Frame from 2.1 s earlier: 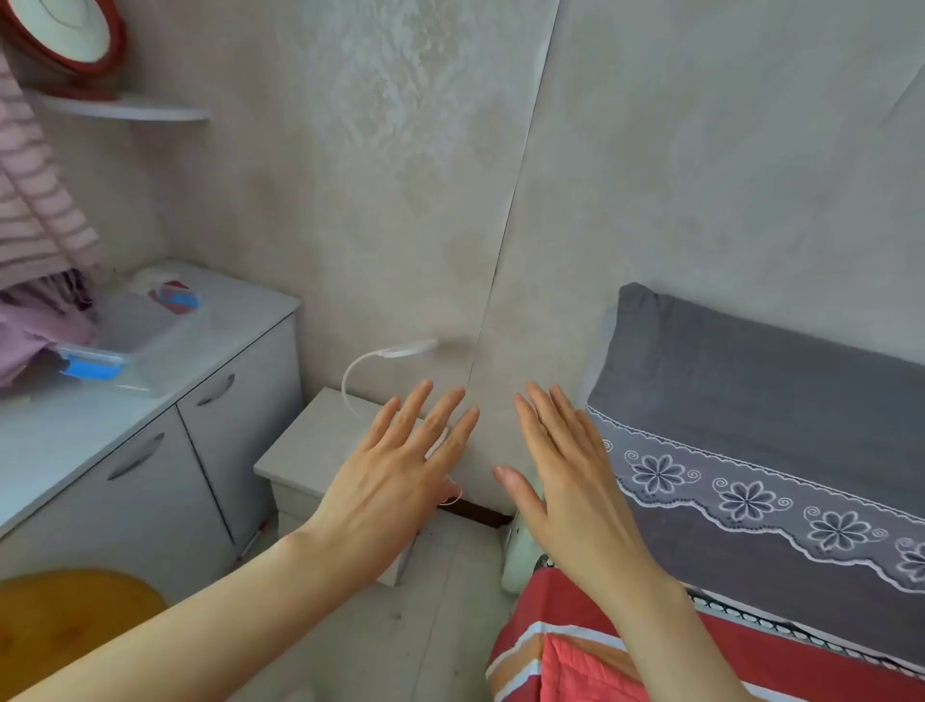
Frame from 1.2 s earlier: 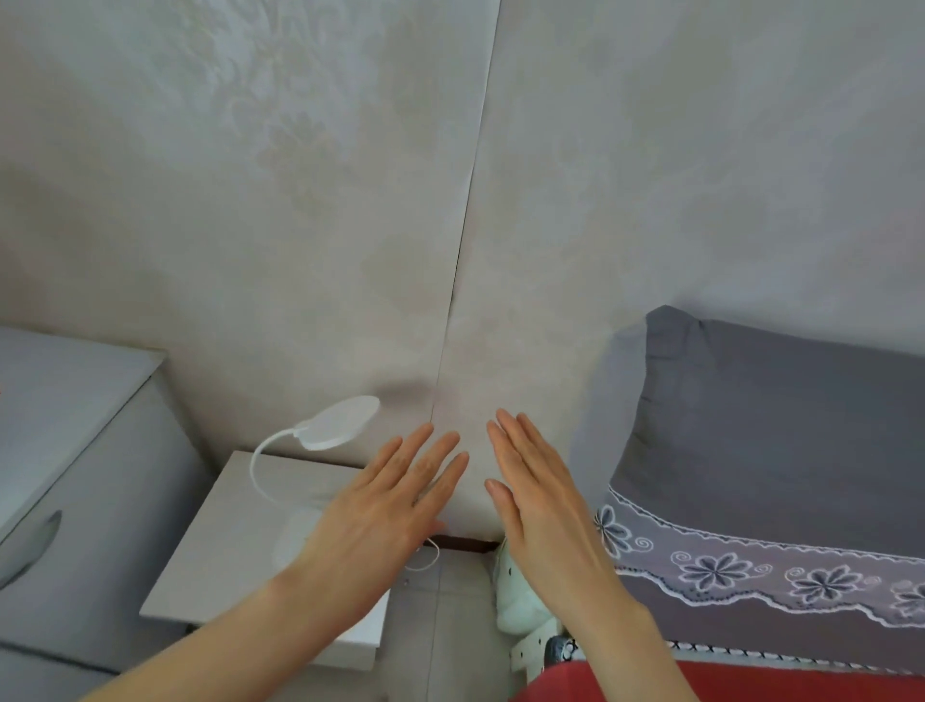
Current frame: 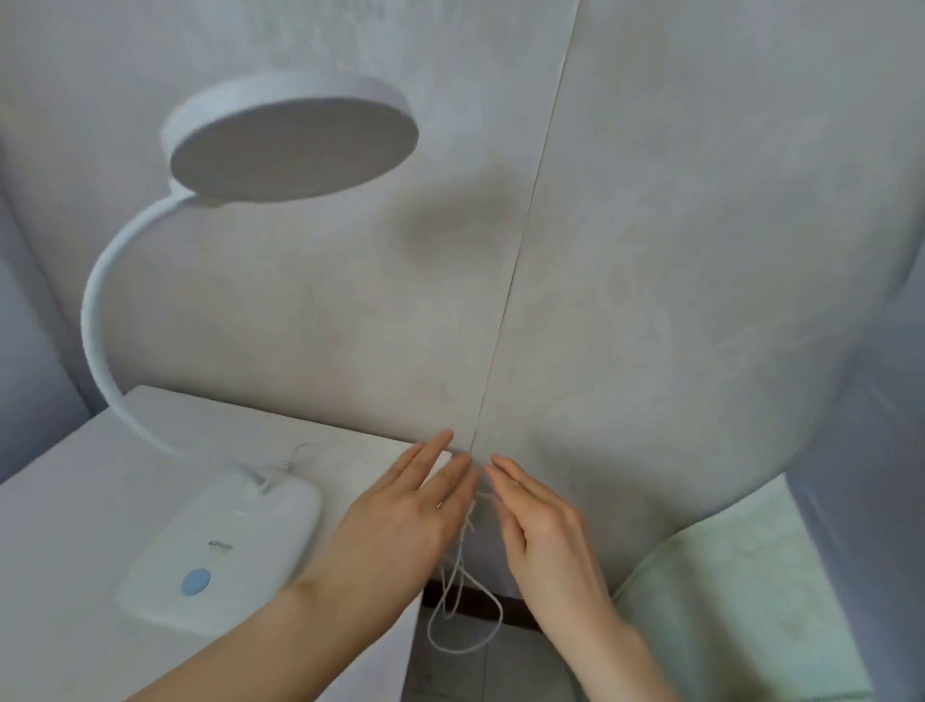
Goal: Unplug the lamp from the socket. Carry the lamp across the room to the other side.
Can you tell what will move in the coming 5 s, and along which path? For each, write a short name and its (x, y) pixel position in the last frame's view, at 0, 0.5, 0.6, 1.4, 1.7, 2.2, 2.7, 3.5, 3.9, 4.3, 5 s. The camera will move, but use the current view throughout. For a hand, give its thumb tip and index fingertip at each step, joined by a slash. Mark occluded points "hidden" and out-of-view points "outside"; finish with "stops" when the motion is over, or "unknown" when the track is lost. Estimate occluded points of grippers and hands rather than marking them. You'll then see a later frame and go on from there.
white lamp plug with cord: hidden (477, 513) (477, 513) (467, 505) (465, 506) (464, 528) (505, 473) (458, 475) (503, 458) (474, 457) (321, 398)
left hand: (402, 540)/(452, 485) (455, 575)/(473, 544) (451, 585)/(464, 548) (462, 549)/(437, 529) (456, 556)/(466, 577) (448, 579)/(446, 573) (496, 542)/(510, 532) (452, 521)/(457, 526) (492, 517)/(503, 550) (461, 461)/(463, 437) (242, 455)/(239, 440)
right hand: (495, 504)/(484, 468) (506, 506)/(500, 515) (504, 504)/(498, 521) (459, 513)/(461, 522) (455, 508)/(456, 519) (448, 532)/(450, 543) (496, 482)/(489, 498) (459, 507)/(447, 500) (506, 483)/(491, 482) (474, 467)/(447, 433) (317, 407)/(300, 405)

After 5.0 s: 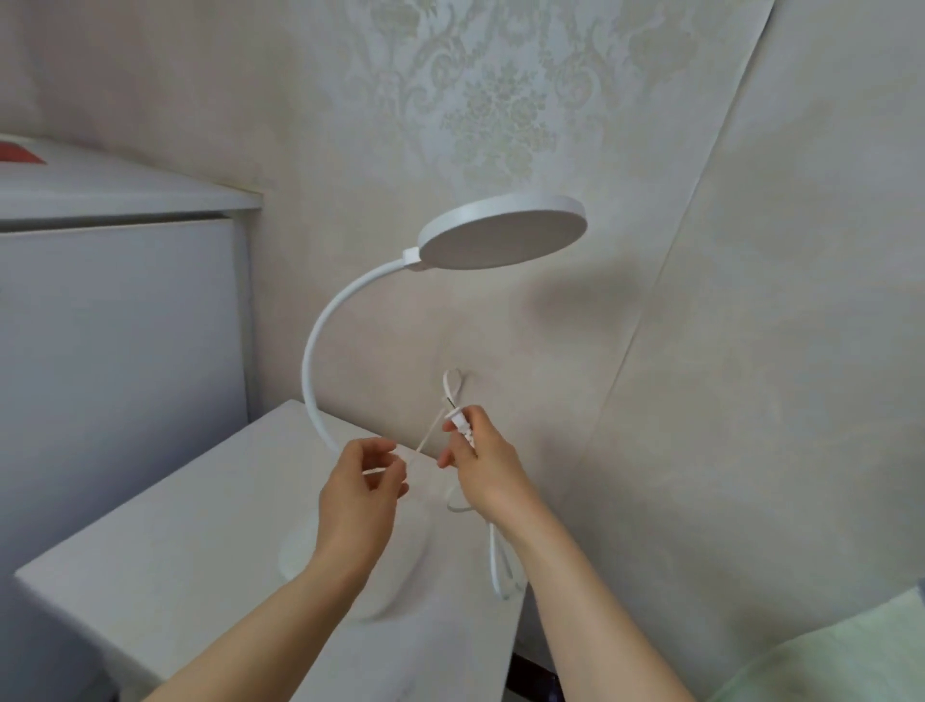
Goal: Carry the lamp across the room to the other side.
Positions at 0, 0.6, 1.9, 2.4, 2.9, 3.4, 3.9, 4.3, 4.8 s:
white gooseneck desk lamp: (308, 369) (311, 369) (387, 313) (377, 52) outside hidden hidden hidden hidden
white lamp plug with cord: (461, 424) (381, 464) (413, 434) (412, 226) outside hidden hidden hidden hidden
left hand: (394, 460)/(395, 446) (341, 436)/(339, 421) (395, 367)/(390, 321) (371, 165)/(371, 119) outside unknown
right hand: (457, 430)/(444, 427) (381, 478)/(375, 467) (433, 453)/(406, 447) (424, 234)/(394, 240) outside unknown

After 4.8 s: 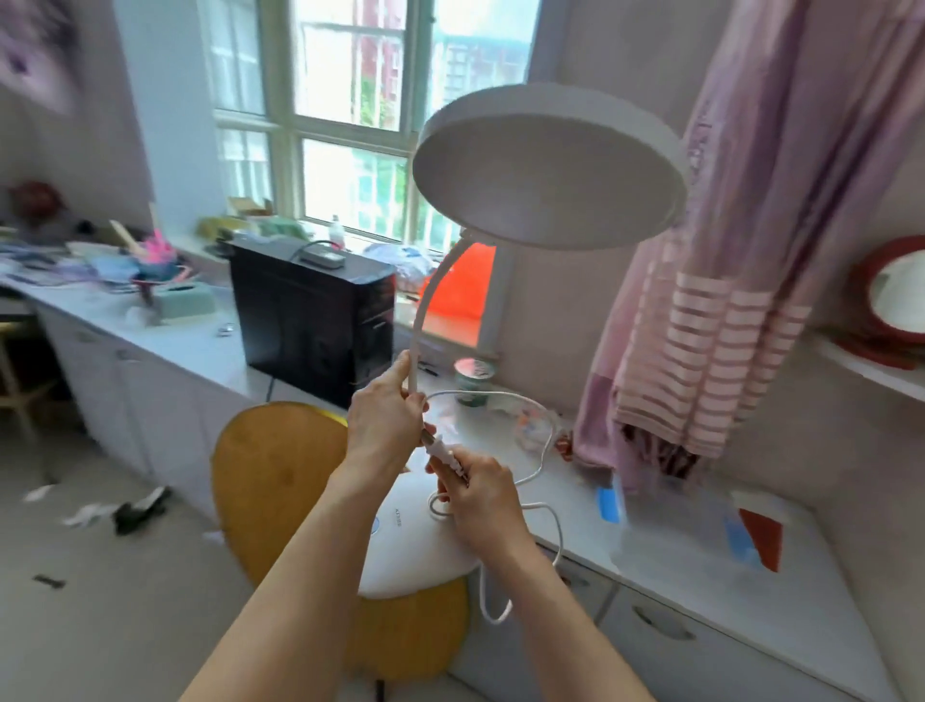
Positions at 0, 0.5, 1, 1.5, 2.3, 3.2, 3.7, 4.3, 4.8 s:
white gooseneck desk lamp: (415, 342) (146, 295) outside outside outside outside outside outside outside
white lamp plug with cord: (441, 453) (187, 396) outside outside outside outside outside outside outside
left hand: (416, 390)/(410, 345) (165, 341)/(155, 299) outside outside outside outside outside outside outside
right hand: (433, 456)/(425, 475) (183, 401)/(178, 425) outside outside outside outside outside outside outside

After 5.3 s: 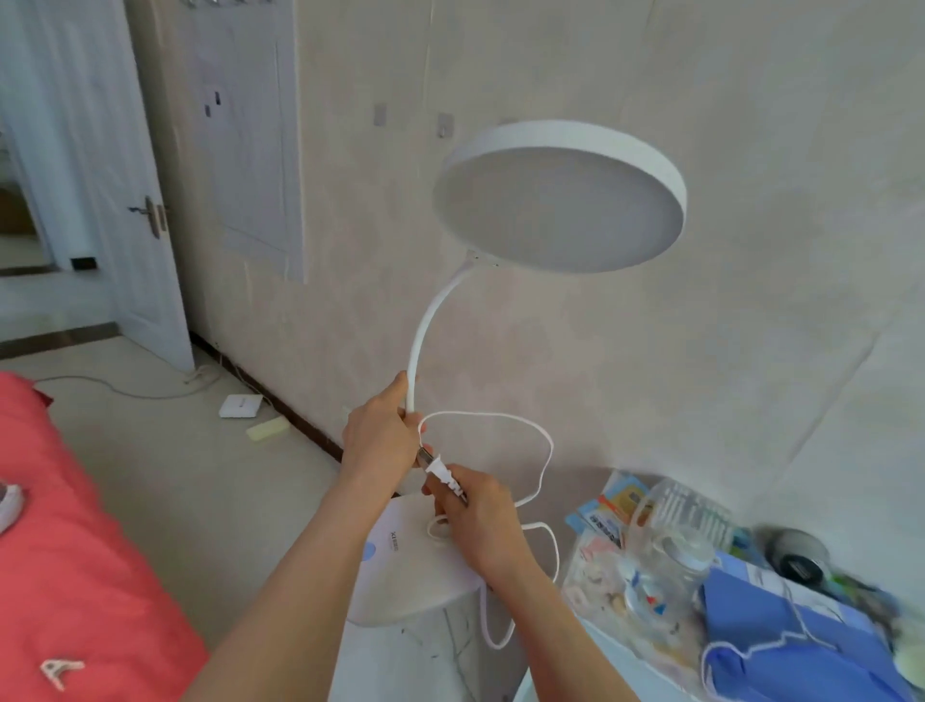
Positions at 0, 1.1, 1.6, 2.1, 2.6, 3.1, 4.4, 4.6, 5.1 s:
white gooseneck desk lamp: (413, 366) (306, 290) (241, 269) (205, 237) (166, 225) (88, 197) (42, 174) (22, 169) outside
white lamp plug with cord: (439, 470) (339, 352) (279, 325) (246, 286) (206, 268) (128, 242) (83, 208) (62, 203) outside
left hand: (408, 414)/(420, 381) (312, 321)/(313, 303) (247, 299)/(248, 284) (213, 265)/(213, 252) (175, 249)/(174, 240) (97, 220)/(96, 211) (52, 191)/(50, 185) (34, 186)/(28, 180) outside
right hand: (435, 479)/(429, 496) (338, 356)/(335, 368) (280, 330)/(276, 341) (245, 287)/(245, 299) (205, 270)/(206, 282) (126, 244)/(125, 254) (80, 208)/(83, 217) (60, 203)/(63, 212) outside

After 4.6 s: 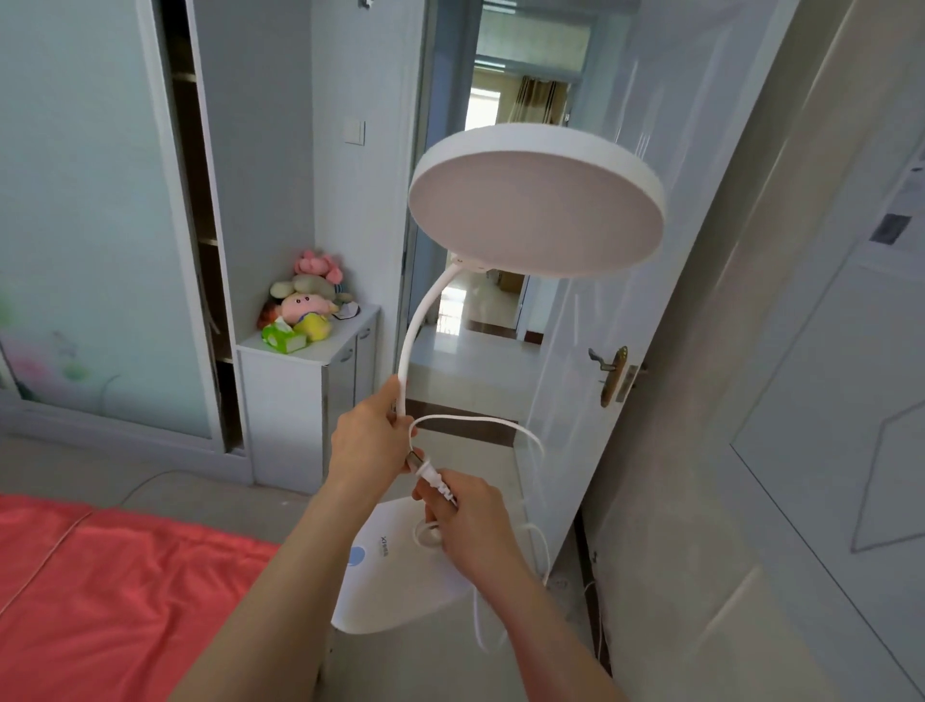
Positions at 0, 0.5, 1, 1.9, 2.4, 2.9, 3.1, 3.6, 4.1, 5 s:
white gooseneck desk lamp: (403, 371) (370, 284) (346, 267) (307, 250) (216, 229) (153, 217) (138, 211) (100, 203) (14, 185) outside
white lamp plug with cord: (429, 475) (391, 354) (372, 320) (342, 292) (259, 269) (204, 258) (189, 251) (152, 238) (73, 223) outside
left hand: (404, 415)/(406, 391) (371, 320)/(369, 295) (350, 294)/(342, 275) (314, 274)/(309, 260) (227, 252)/(212, 235) (167, 243)/(155, 225) (151, 235)/(142, 221) (116, 225)/(101, 211) (32, 207)/(18, 193) outside
right hand: (423, 477)/(416, 502) (388, 357)/(383, 373) (369, 321)/(367, 335) (344, 296)/(345, 305) (258, 272)/(263, 281) (201, 258)/(208, 271) (187, 251)/(194, 262) (153, 241)/(161, 249) (72, 226)/(81, 235) outside

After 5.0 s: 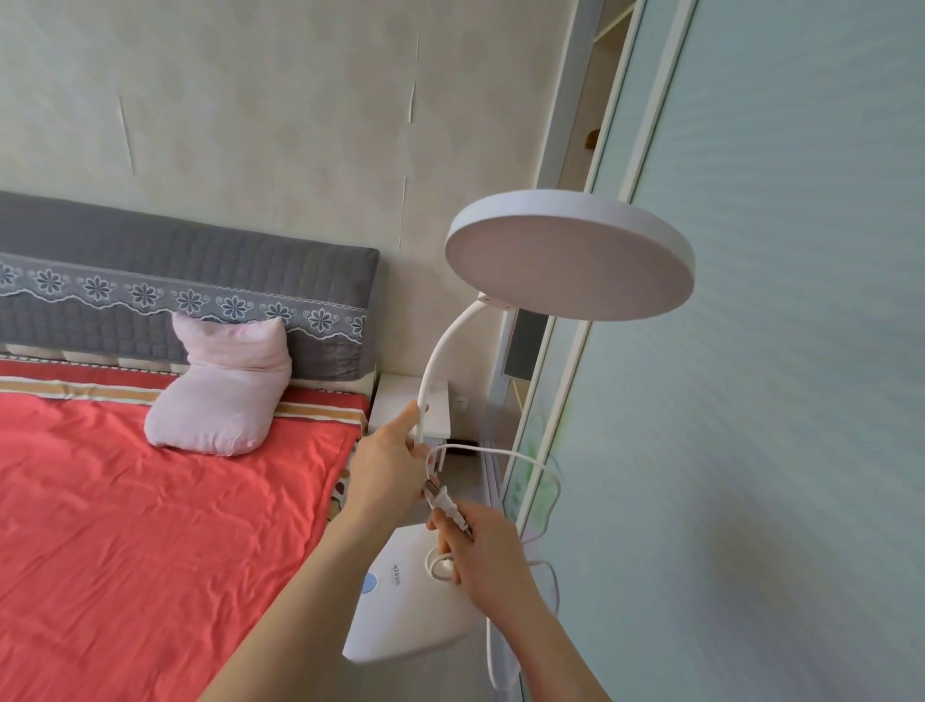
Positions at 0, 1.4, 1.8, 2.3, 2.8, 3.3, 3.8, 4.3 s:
white gooseneck desk lamp: (422, 398) (430, 280) (425, 273) (441, 261) (458, 257) (454, 254) (444, 264) (438, 279)
white lamp plug with cord: (445, 502) (440, 321) (434, 311) (449, 292) (468, 284) (459, 277) (450, 285) (447, 300)
left hand: (418, 442)/(431, 412) (427, 301)/(433, 290) (423, 291)/(427, 278) (439, 275)/(442, 265) (458, 271)/(456, 261) (452, 267)/(452, 259) (443, 276)/(441, 269) (437, 289)/(435, 281)
right hand: (437, 506)/(432, 534) (435, 322)/(433, 332) (430, 310)/(426, 320) (447, 293)/(445, 301) (465, 283)/(464, 289) (456, 276)/(455, 282) (448, 284)/(446, 289) (445, 299)/(443, 303)

